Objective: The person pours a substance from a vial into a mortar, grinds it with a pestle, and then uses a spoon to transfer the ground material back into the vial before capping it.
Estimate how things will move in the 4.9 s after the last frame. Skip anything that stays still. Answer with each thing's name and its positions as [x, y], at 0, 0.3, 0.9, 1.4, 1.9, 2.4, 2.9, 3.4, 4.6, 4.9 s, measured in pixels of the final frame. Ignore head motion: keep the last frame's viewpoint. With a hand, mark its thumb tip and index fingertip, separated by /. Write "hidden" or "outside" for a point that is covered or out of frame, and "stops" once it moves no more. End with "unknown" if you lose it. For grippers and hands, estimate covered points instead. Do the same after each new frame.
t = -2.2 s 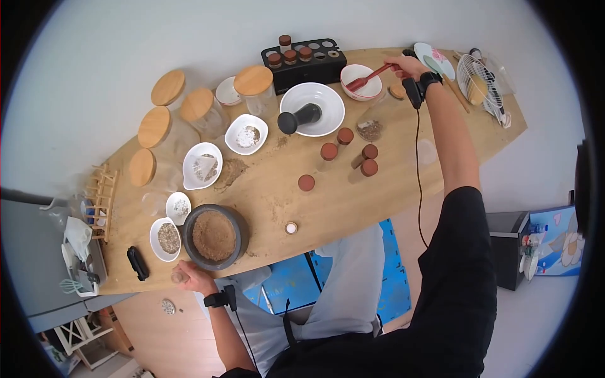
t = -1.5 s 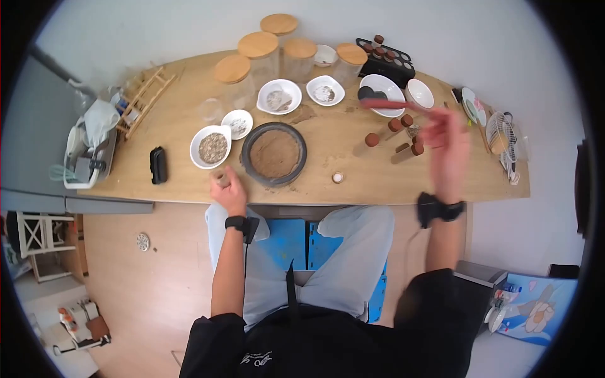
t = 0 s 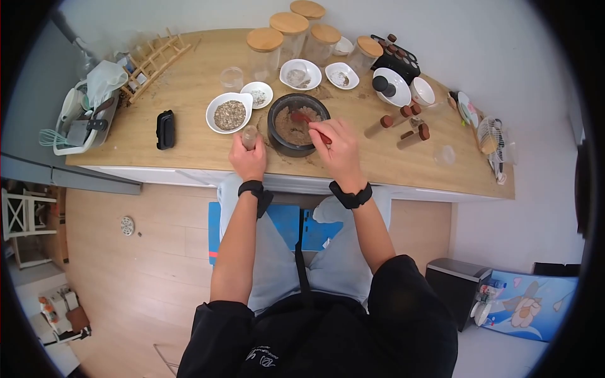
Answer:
red spoon: [311, 126] [319, 125] [319, 122] [315, 116] [314, 119] [328, 125] [332, 129] [321, 140] [335, 112] [346, 106]
uncapped glass vial: [249, 138] [250, 137] [250, 136] [250, 136] [250, 135] [250, 136] [249, 134] [247, 132] [272, 112] [287, 109]
left hand: [259, 132]/[249, 133] [258, 133]/[249, 136] [259, 132]/[249, 137] [258, 131]/[248, 131] [258, 132]/[247, 135] [258, 132]/[248, 135] [257, 134]/[248, 132] [255, 137]/[247, 131] [271, 125]/[268, 104] [279, 122]/[284, 102]
right hand: [312, 131]/[314, 127] [324, 131]/[324, 127] [328, 127]/[323, 123] [323, 119]/[319, 117] [321, 123]/[316, 119] [335, 129]/[332, 123] [337, 135]/[335, 130] [331, 132]/[321, 139] [364, 105]/[347, 108] [374, 96]/[357, 99]

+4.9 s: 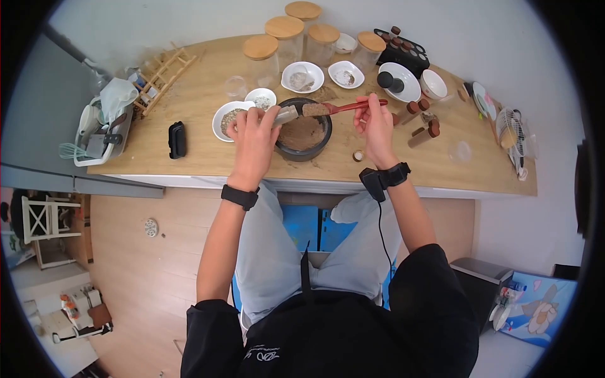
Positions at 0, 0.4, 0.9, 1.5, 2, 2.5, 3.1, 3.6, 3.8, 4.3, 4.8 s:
red spoon: [344, 108] [343, 107] [351, 89] [352, 74] [350, 71] [351, 72] [347, 75] [346, 83] [341, 103] [323, 134] [316, 126]
uncapped glass vial: [283, 116] [289, 118] [297, 113] [300, 104] [301, 103] [300, 105] [299, 106] [294, 109] [282, 111] [268, 115] [257, 128]
left hand: [277, 129]/[279, 109] [278, 129]/[286, 108] [290, 125]/[293, 106] [302, 119]/[295, 98] [305, 116]/[296, 95] [302, 117]/[296, 96] [300, 118]/[295, 98] [294, 119]/[289, 101] [285, 122]/[279, 104] [274, 124]/[266, 106] [264, 132]/[253, 115]
right hand: [372, 95]/[355, 100] [365, 91]/[350, 98] [371, 70]/[356, 80] [374, 50]/[360, 62] [370, 46]/[357, 57] [371, 47]/[358, 59] [367, 53]/[353, 64] [368, 64]/[354, 73] [358, 89]/[346, 93] [329, 144]/[323, 134] [325, 139]/[318, 129]

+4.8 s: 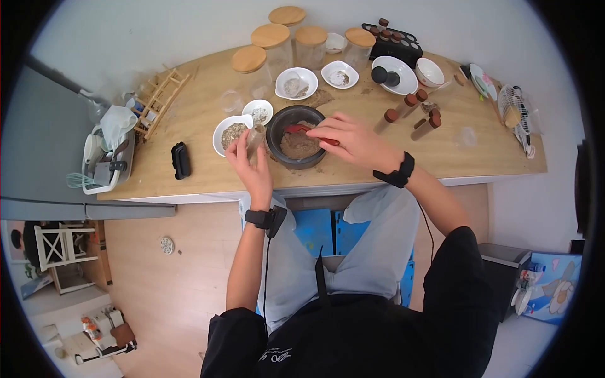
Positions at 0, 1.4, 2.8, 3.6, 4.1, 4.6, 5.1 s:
red spoon: [312, 133] [326, 136] [311, 149] [313, 140] [338, 116] [342, 101] [341, 81]
uncapped glass vial: [255, 142] [260, 149] [259, 147] [253, 146] [272, 129] [287, 121] [293, 117]
left hand: [263, 145]/[249, 129] [264, 150]/[250, 137] [263, 150]/[249, 136] [260, 150]/[246, 137] [272, 140]/[266, 122] [287, 134]/[281, 114] [295, 130]/[287, 111]
right hand: [323, 145]/[315, 135] [344, 149]/[329, 140] [328, 146]/[319, 147] [337, 138]/[328, 138] [368, 103]/[353, 109] [371, 81]/[358, 88] [362, 53]/[350, 65]

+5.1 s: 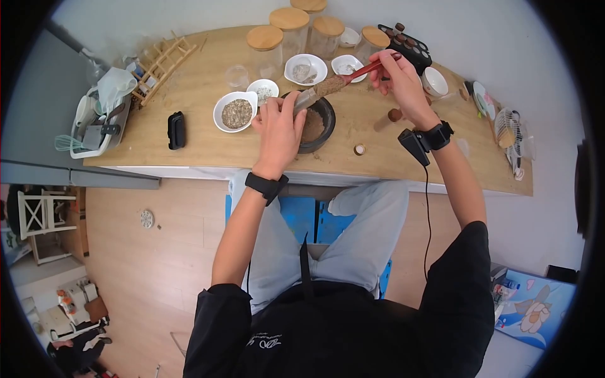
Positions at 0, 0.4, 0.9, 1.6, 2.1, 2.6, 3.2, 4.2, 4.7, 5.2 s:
red spoon: [357, 74] [358, 66] [359, 66] [353, 68] [352, 69] [355, 81] [353, 93] [326, 116] stops
uncapped glass vial: [302, 100] [304, 98] [307, 97] [305, 97] [308, 102] [302, 103] [293, 104] [254, 129] stops
left hand: [303, 113]/[298, 93] [305, 111]/[298, 92] [309, 110]/[302, 92] [307, 109]/[300, 94] [310, 112]/[299, 101] [307, 115]/[296, 100] [300, 115]/[286, 99] [264, 129]/[250, 121] [266, 131]/[251, 121] [202, 135]/[171, 138]
right hand: [383, 51]/[368, 60] [379, 44]/[365, 54] [381, 43]/[368, 51] [374, 55]/[365, 60] [383, 56]/[374, 62] [386, 65]/[375, 70] [392, 85]/[377, 86] [342, 111]/[340, 109] [358, 159]/[356, 155] [365, 170]/[362, 166]

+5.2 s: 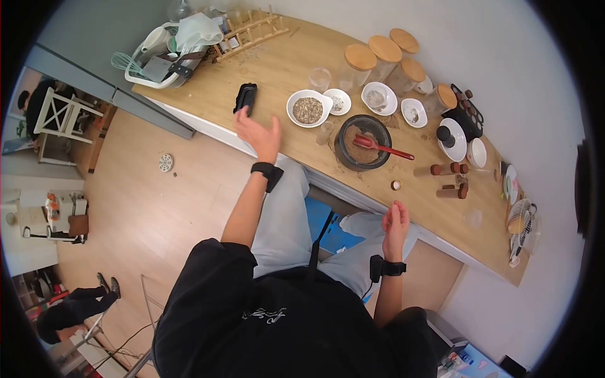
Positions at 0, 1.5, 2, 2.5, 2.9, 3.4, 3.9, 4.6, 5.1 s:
red spoon: [382, 147] [382, 147] [382, 147] [382, 147] [382, 147] [381, 143] [379, 159] [376, 166] [373, 166]
uncapped glass vial: [324, 133] [324, 133] [324, 133] [324, 133] [324, 133] [324, 133] [319, 132] [312, 137] [311, 139]
black rectangular device: [245, 99] [334, 182] [228, 231] hidden hidden hidden hidden hidden hidden
left hand: [272, 116]/[244, 107] [327, 206]/[335, 160] [223, 247]/[219, 228] [234, 294]/[238, 287] [231, 288]/[231, 284] [309, 159]/[300, 140] [328, 136]/[317, 126] [320, 135]/[310, 125] [317, 139]/[312, 128]
right hand: [395, 205]/[394, 201] [338, 211]/[346, 178] [337, 231]/[344, 209] [376, 268]/[382, 257] [381, 233]/[387, 220] [388, 144]/[387, 141] [386, 172]/[383, 162] [382, 177]/[380, 166] [372, 175]/[374, 167]

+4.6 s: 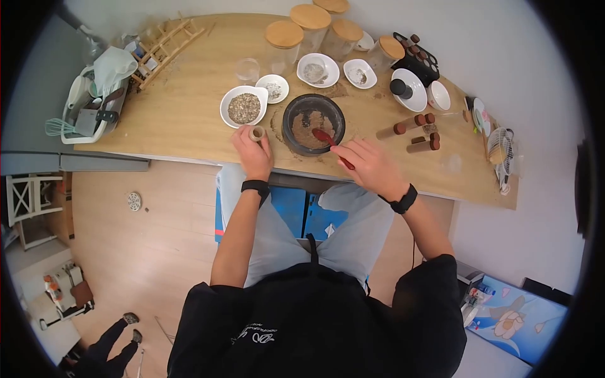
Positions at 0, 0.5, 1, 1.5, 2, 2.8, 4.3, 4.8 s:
red spoon: [333, 146] [330, 148] [331, 138] [332, 131] [357, 116] [373, 86] [371, 97] [345, 117]
uncapped glass vial: [256, 136] [256, 138] [254, 137] [273, 125] [294, 113] [317, 109] [310, 110] [290, 109]
left hand: [264, 131]/[250, 125] [263, 135]/[253, 126] [261, 134]/[253, 127] [276, 133]/[268, 119] [289, 125]/[287, 105] [315, 122]/[311, 102] [309, 122]/[305, 103] [297, 121]/[287, 105]
right hand: [342, 158]/[337, 148] [331, 159]/[330, 150] [348, 136]/[341, 133] [356, 131]/[345, 126] [390, 114]/[373, 112] [396, 73]/[381, 75] [398, 96]/[383, 91] [362, 123]/[355, 116]

